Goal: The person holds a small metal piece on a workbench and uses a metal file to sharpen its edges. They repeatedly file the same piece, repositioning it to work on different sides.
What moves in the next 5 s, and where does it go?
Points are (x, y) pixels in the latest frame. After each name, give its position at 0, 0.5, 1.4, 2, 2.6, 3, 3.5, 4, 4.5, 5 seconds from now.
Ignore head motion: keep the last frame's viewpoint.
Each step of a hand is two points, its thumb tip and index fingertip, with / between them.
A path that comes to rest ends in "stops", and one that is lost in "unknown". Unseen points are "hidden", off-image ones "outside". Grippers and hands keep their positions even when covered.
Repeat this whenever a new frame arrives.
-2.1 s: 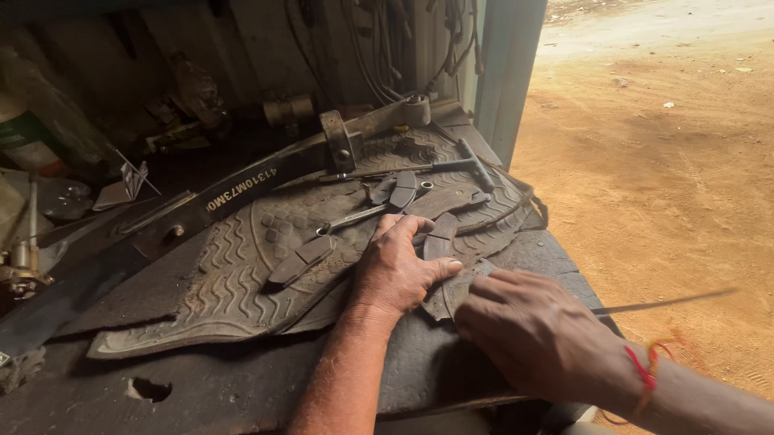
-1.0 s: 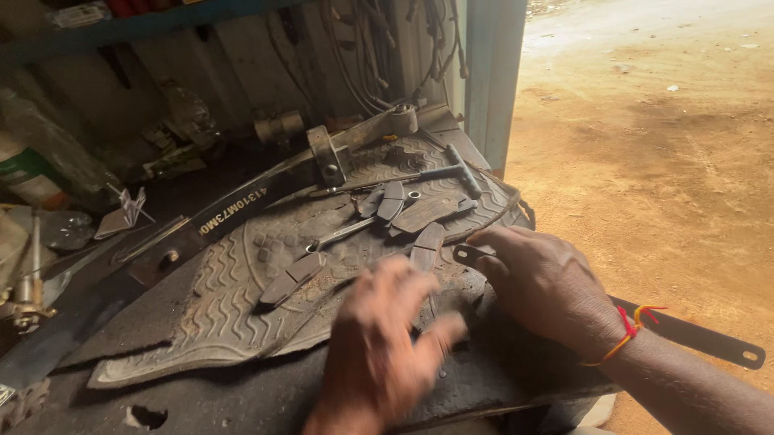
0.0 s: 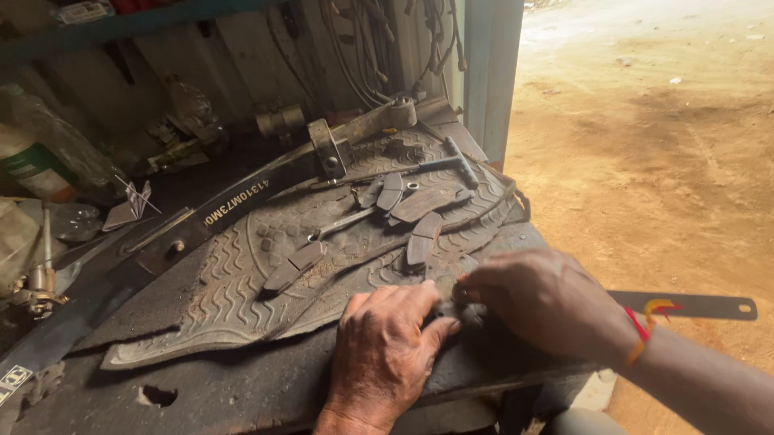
long flat hacksaw blade: (626, 301) (628, 298) (671, 333) (650, 312) (632, 303) (637, 309) (624, 298) (641, 311) (652, 308) (656, 308)
worn brake pad with metal backing: (443, 302) (445, 291) (453, 290) (447, 288) (441, 290) (443, 292) (441, 289) (447, 290) stops
left hand: (452, 323)/(432, 302) (448, 323)/(428, 264) (462, 316)/(437, 274) (456, 318)/(439, 291) stops
right hand: (470, 290)/(455, 285) (480, 288)/(462, 283) (488, 262)/(487, 239) (479, 255)/(471, 246) (470, 257)/(458, 257) (465, 269)/(453, 267) (464, 260)/(457, 256) (469, 278)/(459, 269) (478, 275)/(465, 267) (482, 275)/(473, 267)

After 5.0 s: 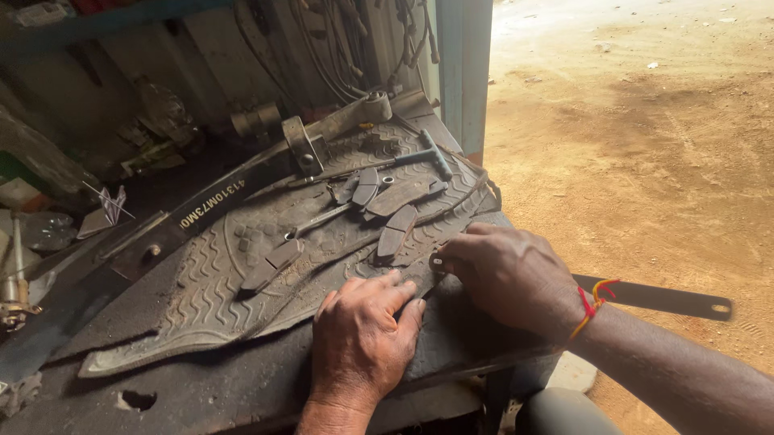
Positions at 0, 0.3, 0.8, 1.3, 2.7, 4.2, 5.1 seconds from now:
long flat hacksaw blade: (617, 291) (606, 287) (596, 291) (580, 289) (586, 276) (597, 277) (593, 271)
left hand: (422, 308)/(413, 291) (420, 308)/(413, 290) (419, 315)/(404, 280) (415, 311)/(397, 263) (407, 311)/(383, 244) (412, 307)/(406, 289) (414, 308)/(409, 289)
right hand: (453, 269)/(445, 261) (461, 271)/(445, 261) (457, 277)/(435, 265) (445, 291)/(430, 271) (444, 266)/(443, 250) (458, 270)/(452, 264) (454, 286)/(441, 273)

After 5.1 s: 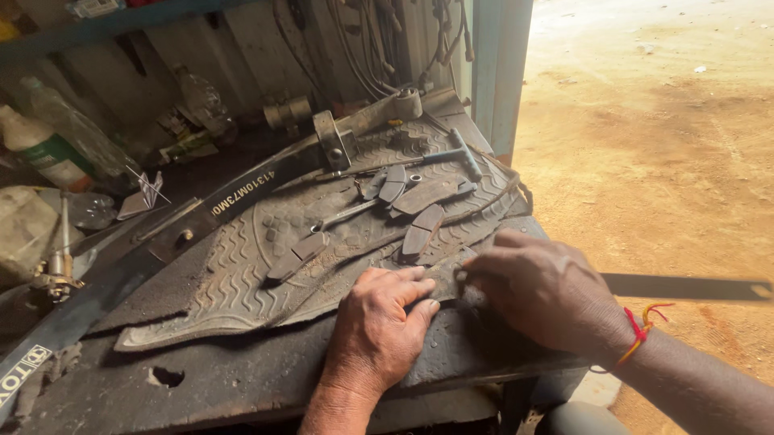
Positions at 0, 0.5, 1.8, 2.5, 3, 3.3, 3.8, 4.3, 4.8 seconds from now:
long flat hacksaw blade: (629, 285) (640, 299) hidden (659, 274) (655, 265) (650, 252) (645, 261) (637, 251) (646, 262)
worn brake pad with metal backing: (446, 279) (442, 284) (455, 285) (448, 286) (447, 282) (440, 283) (441, 282) (432, 288) (435, 289)
left hand: (435, 309)/(431, 288) (431, 307)/(417, 259) (435, 305)/(423, 269) (436, 304)/(425, 275) (435, 304)/(415, 248) (435, 305)/(412, 243) (436, 308)/(409, 242) (442, 306)/(409, 230) (440, 307)/(404, 232)
right hand: (478, 289)/(465, 275) (489, 270)/(478, 235) (497, 280)/(487, 252) (480, 287)/(462, 295) (480, 289)/(460, 288) (457, 285)/(445, 288) (460, 286)/(435, 287) (474, 286)/(453, 287) (447, 296)/(427, 301)

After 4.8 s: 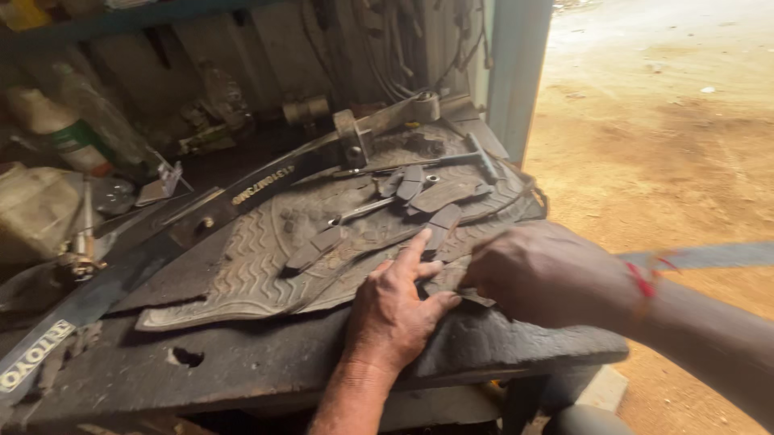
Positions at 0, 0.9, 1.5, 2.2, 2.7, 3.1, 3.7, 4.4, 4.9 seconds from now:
long flat hacksaw blade: (665, 260) (632, 241) (637, 246) (645, 248) (650, 255) (649, 263) (648, 296) (632, 277) (605, 257)
worn brake pad with metal backing: (451, 280) (434, 277) (438, 279) (432, 278) (437, 281) (434, 280) (454, 271) stops
thin rusty metal shim: hidden hidden hidden hidden hidden hidden (436, 261) (439, 229) (433, 235)
left hand: (456, 298)/(422, 223) (474, 297)/(419, 218) (460, 302)/(413, 219) (466, 297)/(421, 216) (468, 299)/(415, 218) (472, 294)/(419, 220) (431, 285)/(412, 226) (414, 224)/(430, 204) (425, 210)/(438, 201)
right hand: (465, 286)/(444, 290) (464, 287)/(446, 283) (452, 289)/(439, 287) (467, 284)/(452, 278) (464, 281)/(449, 285) (458, 285)/(444, 285) (485, 217)/(482, 199) (484, 206)/(483, 187) (475, 207)/(469, 190)

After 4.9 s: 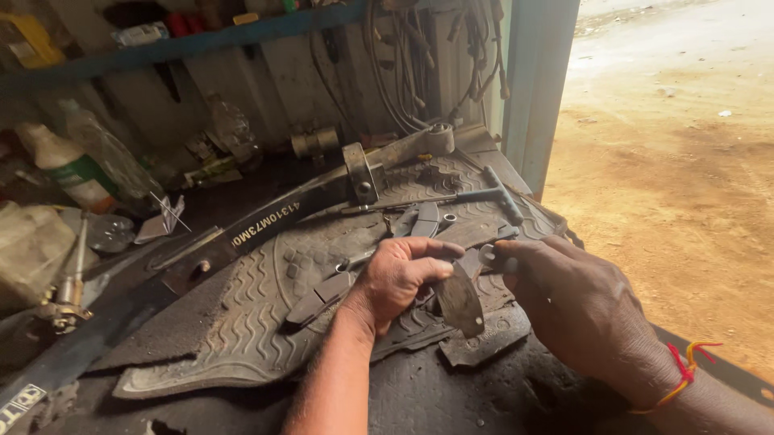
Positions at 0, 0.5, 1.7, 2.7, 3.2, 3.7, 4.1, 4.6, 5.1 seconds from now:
long flat hacksaw blade: (677, 347) (585, 268) (590, 259) (694, 166) (640, 150) (657, 157) (557, 142) (548, 147) (551, 148)
thin rusty metal shim: (458, 297) (446, 302) (454, 294) (456, 284) (464, 286) (501, 311) (500, 316) (502, 322) (503, 330)
left hand: (449, 269)/(462, 257) (442, 260)/(451, 247) (444, 258)/(447, 239) (439, 255)/(445, 241) (457, 252)/(463, 242) (498, 274)/(498, 265) (490, 269)/(495, 261) (502, 278)/(489, 260) (510, 288)/(491, 271)
right hand: (509, 273)/(501, 253) (477, 272)/(471, 262) (479, 275)/(467, 265) (547, 216)/(552, 200) (617, 176)/(558, 188) (566, 216)/(546, 212) (562, 160)/(492, 228) (556, 166)/(507, 227) (529, 177)/(511, 240)

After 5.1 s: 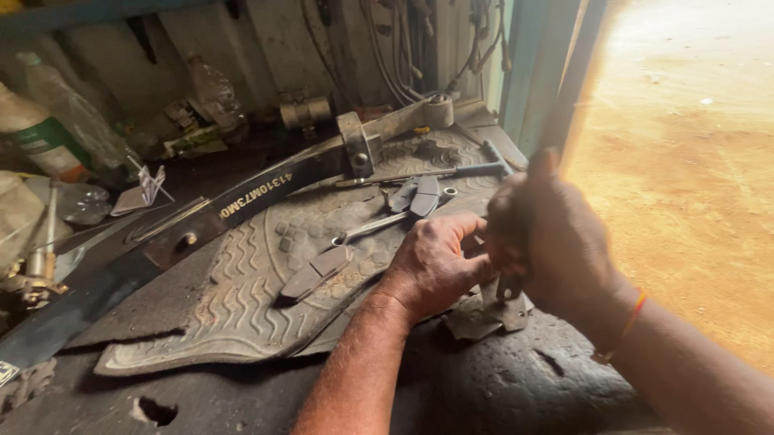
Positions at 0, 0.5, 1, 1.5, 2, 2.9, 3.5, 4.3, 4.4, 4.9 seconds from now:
long flat hacksaw blade: (566, 109) (584, 131) (542, 121) (564, 125) (564, 120) (548, 106) (530, 115) (582, 150) (542, 152) (578, 137)
thin rusty metal shim: (504, 302) (491, 285) (480, 279) (488, 277) (491, 273) (476, 262) (473, 268) (482, 279) stops
left hand: (514, 258)/(492, 242) (485, 254)/(469, 233) (486, 253)/(465, 236) (483, 259)/(459, 234) (494, 255)/(475, 214) (472, 223)/(475, 199) (471, 223)/(479, 214) (480, 234)/(483, 224) stops
right hand: (541, 141)/(518, 208) (534, 142)/(528, 198) (503, 157)/(511, 206) (518, 159)/(519, 201) (592, 135)/(504, 184) (549, 145)/(514, 154) (507, 175)/(500, 188) (501, 177)/(497, 232) (492, 179)/(496, 238) (508, 171)/(504, 226)

